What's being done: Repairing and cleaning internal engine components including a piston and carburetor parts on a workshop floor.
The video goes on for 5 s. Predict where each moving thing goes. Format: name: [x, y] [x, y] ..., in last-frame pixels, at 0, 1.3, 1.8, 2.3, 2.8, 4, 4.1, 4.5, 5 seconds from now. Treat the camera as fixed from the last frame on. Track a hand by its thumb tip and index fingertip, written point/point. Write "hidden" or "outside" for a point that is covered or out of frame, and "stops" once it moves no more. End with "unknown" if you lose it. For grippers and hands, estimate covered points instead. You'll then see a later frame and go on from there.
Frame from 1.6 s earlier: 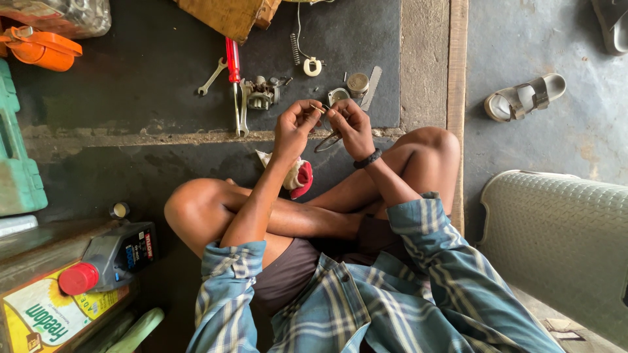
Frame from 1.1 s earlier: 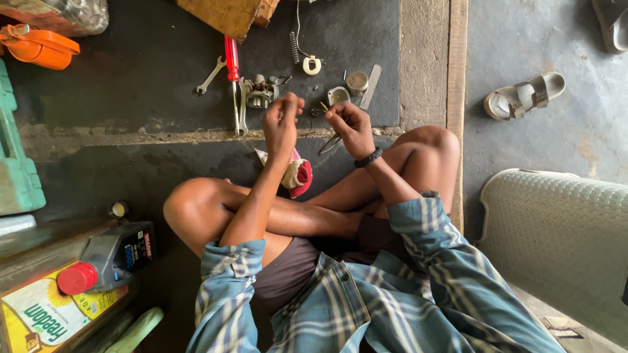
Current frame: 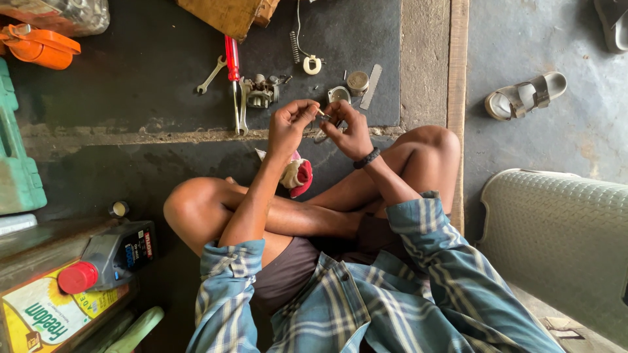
coiled steel cable wire: [323, 136] [322, 132] [333, 140] [337, 145] stops
left hand: [314, 108]/[318, 105] [309, 105]/[311, 104] [326, 117]/[326, 107] stops
right hand: [321, 123]/[327, 113] [328, 114]/[330, 114] [339, 110]/[338, 109] [338, 110]/[336, 112] [337, 112]/[335, 113] stops

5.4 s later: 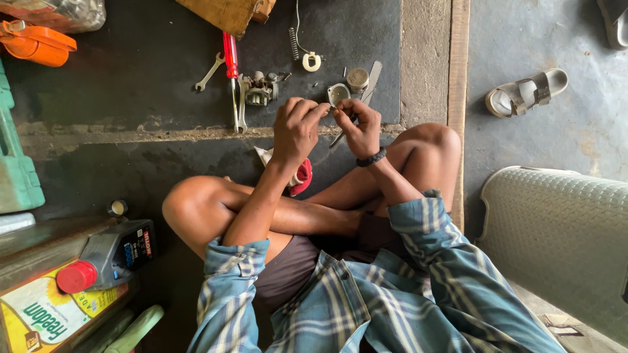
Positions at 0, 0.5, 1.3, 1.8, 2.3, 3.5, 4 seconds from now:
left hand: [321, 114]/[327, 105] [319, 114]/[327, 106] [322, 109]/[322, 108] [322, 108]/[320, 108] [324, 113]/[324, 107] [322, 109]/[316, 126] [325, 111]/[323, 107]
right hand: [338, 110]/[339, 109] [336, 110]/[339, 109] [336, 113]/[334, 127] [335, 115]/[336, 113] [339, 109]/[340, 110] [331, 119]/[332, 113] [338, 110]/[340, 107]

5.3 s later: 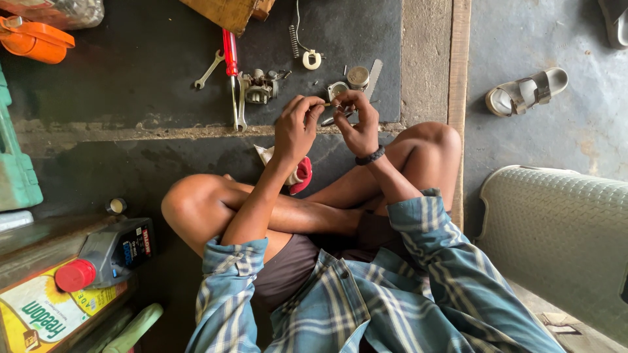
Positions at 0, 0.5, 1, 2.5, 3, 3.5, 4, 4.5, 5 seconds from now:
coiled steel cable wire: [333, 119] [332, 117] [332, 119] [332, 131] [333, 130] [329, 125] [329, 132] [344, 138] [337, 141]
right hand: [338, 111]/[339, 100] [338, 117]/[339, 89] [337, 116]/[337, 86] [331, 110]/[336, 100] [342, 107]/[336, 102] [343, 108]/[333, 98] [332, 111]/[336, 108] [340, 108]/[342, 104] [329, 116]/[340, 113]

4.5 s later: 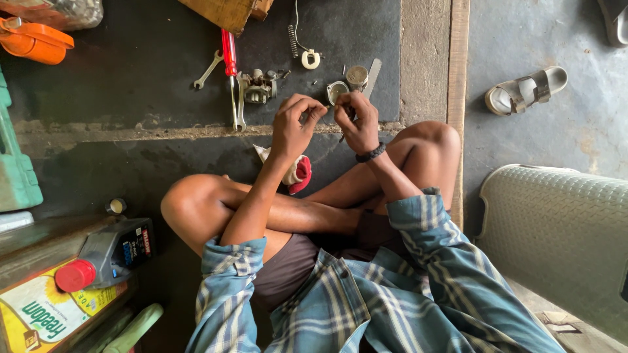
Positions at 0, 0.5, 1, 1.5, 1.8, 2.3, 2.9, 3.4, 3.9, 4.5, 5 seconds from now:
left hand: [327, 108]/[320, 108] [324, 107]/[323, 112] [321, 105]/[319, 111] [327, 111]/[324, 107] [331, 116]/[327, 108] [325, 111]/[324, 114] [324, 108]/[324, 110] [323, 108]/[317, 122] [328, 114]/[328, 112] [326, 111]/[324, 117] [329, 111]/[329, 113]
right hand: [338, 107]/[341, 103] [327, 116]/[339, 112] [336, 108]/[336, 105] [341, 110]/[341, 109] [340, 107]/[340, 108] [336, 111]/[336, 111] [336, 111]/[337, 110] [333, 116]/[334, 115] [339, 110]/[340, 109] stops

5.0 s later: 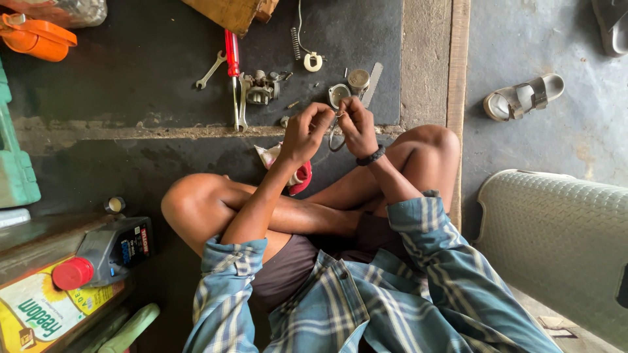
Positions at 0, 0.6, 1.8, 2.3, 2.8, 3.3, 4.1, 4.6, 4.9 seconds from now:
left hand: [330, 112]/[330, 114] [328, 110]/[323, 129] [323, 104]/[321, 118] [330, 113]/[327, 105] [325, 107]/[326, 116] [330, 114]/[328, 111] stops

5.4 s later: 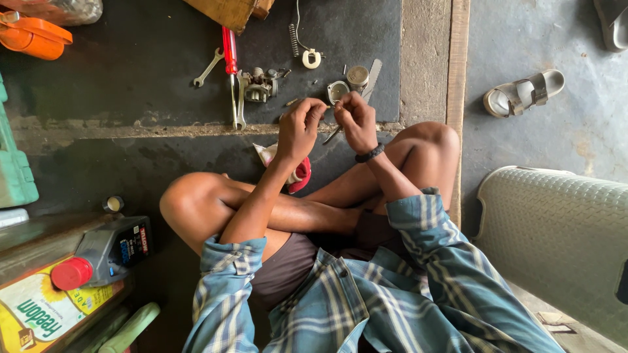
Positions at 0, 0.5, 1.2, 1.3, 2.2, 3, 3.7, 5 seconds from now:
coiled steel cable wire: [332, 135] [336, 140] [341, 145] [341, 145] [340, 145] [339, 141] [338, 145] [325, 138]
left hand: [323, 105]/[322, 105] [327, 110]/[327, 101] [326, 114]/[333, 106] [325, 114]/[332, 106] [321, 114]/[320, 102] [324, 116]/[320, 103] [315, 109]/[310, 99] [311, 104]/[307, 102]
right hand: [340, 108]/[339, 109] [342, 107]/[341, 105] [342, 111]/[343, 111] [343, 112]/[344, 112] [343, 111]/[344, 112] [341, 106]/[342, 107] [334, 112]/[336, 112] [333, 105]/[327, 115]

